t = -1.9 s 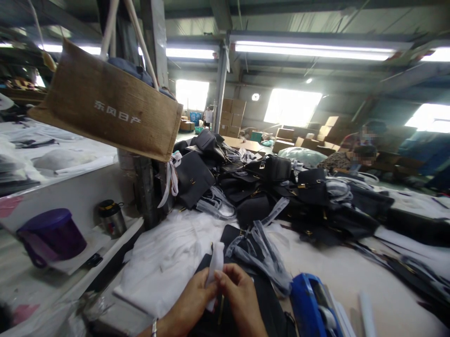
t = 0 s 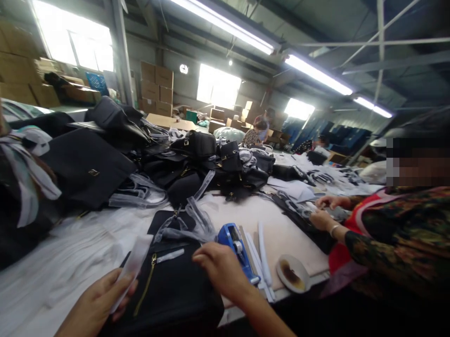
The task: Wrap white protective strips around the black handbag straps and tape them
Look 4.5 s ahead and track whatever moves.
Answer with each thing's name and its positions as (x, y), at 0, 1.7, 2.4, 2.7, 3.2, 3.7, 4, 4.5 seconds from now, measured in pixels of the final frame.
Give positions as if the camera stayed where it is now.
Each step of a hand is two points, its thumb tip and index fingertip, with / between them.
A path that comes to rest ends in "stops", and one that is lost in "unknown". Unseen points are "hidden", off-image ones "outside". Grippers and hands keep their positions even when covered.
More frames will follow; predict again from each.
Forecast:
white protective wrap strip: (134, 266) (143, 260) (146, 262) (140, 261) (132, 264) (138, 260) (136, 268) (129, 272)
left hand: (142, 272)/(138, 285) (135, 273)/(132, 283) (134, 276)/(135, 284) (122, 261)/(132, 276) (119, 265)/(128, 271) (121, 262)/(131, 270) (123, 267)/(134, 270) (128, 274)/(140, 273)

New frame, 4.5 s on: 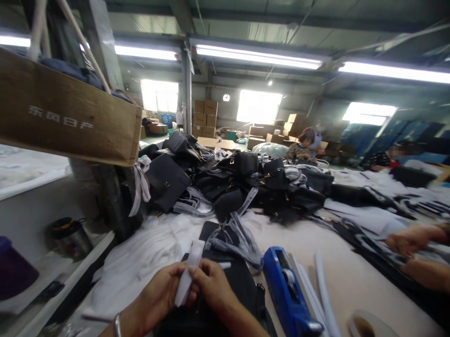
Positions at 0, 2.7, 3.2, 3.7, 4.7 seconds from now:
white protective wrap sheet: hidden outside (218, 261) (211, 245) (243, 241)
black handbag strap with buckle: hidden hidden hidden (236, 262) (250, 250)
left hand: (193, 268)/(200, 270) outside (188, 263)/(184, 274) (216, 245)/(218, 244) (251, 255)/(252, 246)

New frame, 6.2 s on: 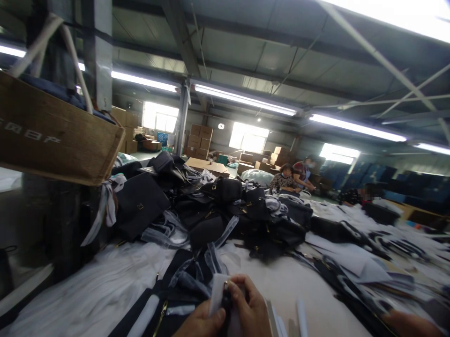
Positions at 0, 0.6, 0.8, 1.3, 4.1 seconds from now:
white protective wrap sheet: (219, 295) (228, 303) (227, 303) (224, 302) (229, 301)
left hand: (223, 310)/(236, 307) (233, 310)/(236, 314) (230, 307)/(233, 314) (235, 307)/(234, 329) (235, 302)/(241, 322)
right hand: (231, 283)/(230, 288) (233, 285)/(237, 276) (252, 291)/(241, 281) (234, 308)/(222, 299) (236, 304)/(233, 299)

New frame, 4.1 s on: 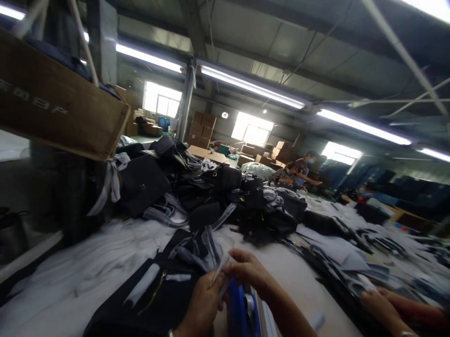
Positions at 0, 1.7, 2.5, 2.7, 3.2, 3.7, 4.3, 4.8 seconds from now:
white protective wrap sheet: (222, 270) (232, 283) (223, 296) (220, 292) (215, 289) (212, 293) (209, 293) (208, 291)
left hand: (227, 270)/(232, 286) (225, 301)/(232, 298) (238, 288)/(235, 302) (234, 286)/(231, 299) (228, 280)/(225, 294) (224, 281)/(224, 291) (221, 281)/(223, 291) (220, 279)/(222, 288)
right hand: (228, 272)/(226, 269) (237, 281)/(232, 273) (255, 285)/(247, 266) (318, 315)/(309, 308) outside outside (258, 335)/outside outside

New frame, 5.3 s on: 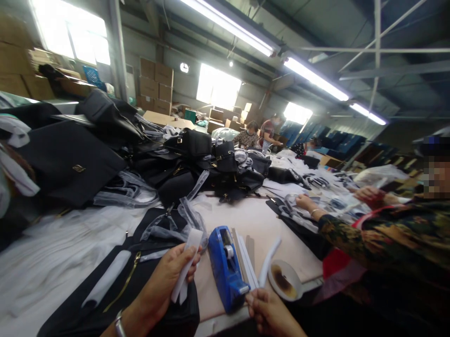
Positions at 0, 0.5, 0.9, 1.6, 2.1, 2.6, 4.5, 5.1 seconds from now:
white protective wrap sheet: (188, 260) (193, 260) (196, 254) (188, 246) (195, 251) (180, 262) (201, 269) (201, 261)
left hand: (199, 246)/(204, 253) (204, 249)/(206, 256) (206, 252)/(207, 259) (186, 245)/(195, 255) (207, 245)/(207, 259) (183, 245)/(192, 246) (210, 272)/(212, 286) (209, 267)/(203, 281)

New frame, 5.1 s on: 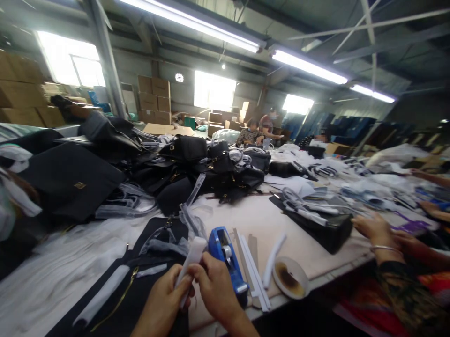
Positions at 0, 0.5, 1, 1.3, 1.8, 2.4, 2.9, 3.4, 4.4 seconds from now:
white protective wrap sheet: (191, 264) (189, 268) (189, 269) (190, 270) (187, 267) (181, 266) (182, 272) (188, 266) (170, 268)
left hand: (197, 269)/(195, 284) (198, 274)/(191, 293) (197, 276)/(190, 293) (195, 276)/(189, 293) (193, 274)/(187, 292) (188, 273)/(186, 289) (188, 284)/(190, 287) (185, 268)/(190, 291) (164, 253)/(163, 288)
right hand: (195, 267)/(197, 278) (231, 259)/(232, 273) (240, 276)/(242, 284) (241, 275)/(243, 285) (245, 295)/(251, 307) (191, 282)/(186, 288) (193, 276)/(188, 249) (187, 275)/(202, 244) (189, 258)/(195, 241)

